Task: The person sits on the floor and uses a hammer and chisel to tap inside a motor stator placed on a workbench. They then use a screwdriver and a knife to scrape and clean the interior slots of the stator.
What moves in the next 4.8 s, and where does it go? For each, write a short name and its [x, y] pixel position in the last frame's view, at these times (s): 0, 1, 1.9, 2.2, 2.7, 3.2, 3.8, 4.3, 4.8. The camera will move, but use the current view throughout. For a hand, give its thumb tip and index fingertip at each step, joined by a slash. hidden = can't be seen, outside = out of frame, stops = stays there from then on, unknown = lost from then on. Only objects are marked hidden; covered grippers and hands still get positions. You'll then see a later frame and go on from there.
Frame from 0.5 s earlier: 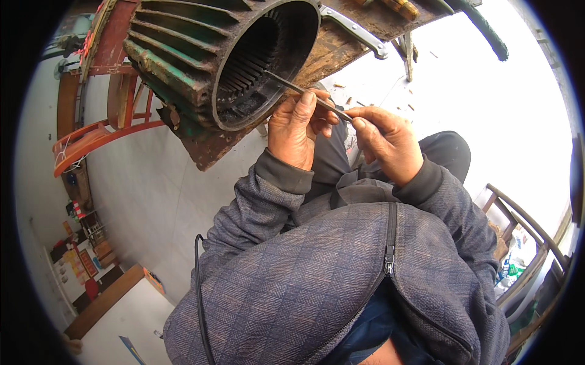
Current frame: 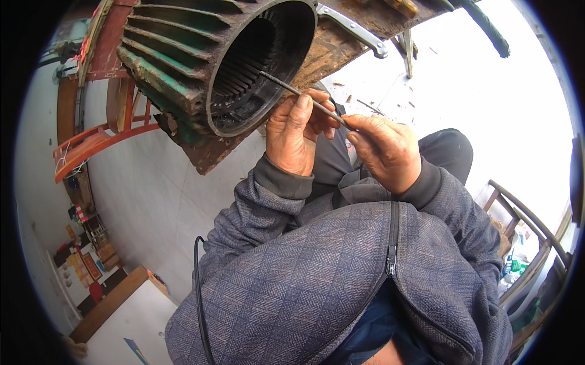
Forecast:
thin metal chisel rod: [306, 99] [305, 96] [315, 106] [302, 97] [308, 101] [307, 100] [343, 127] [335, 119] [321, 113]
hammer with dark wrapped handle: [471, 9] [471, 9] [471, 9] outside outside [506, 96] [429, 177] [405, 194] [386, 180]
left hand: [302, 96]/[325, 96] [303, 88]/[329, 94] [313, 100]/[344, 104] [288, 87]/[320, 84] [302, 89]/[331, 95] [292, 89]/[324, 90] [357, 133]/[375, 143] [352, 121]/[381, 135] [319, 107]/[342, 111]
right hand: [352, 138]/[347, 121] [349, 131]/[348, 117] [465, 33]/[463, 12] outside [463, 5]/outside [467, 107]/[468, 98] [417, 167]/[420, 153] [392, 182]/[394, 160] [377, 170]/[377, 150]

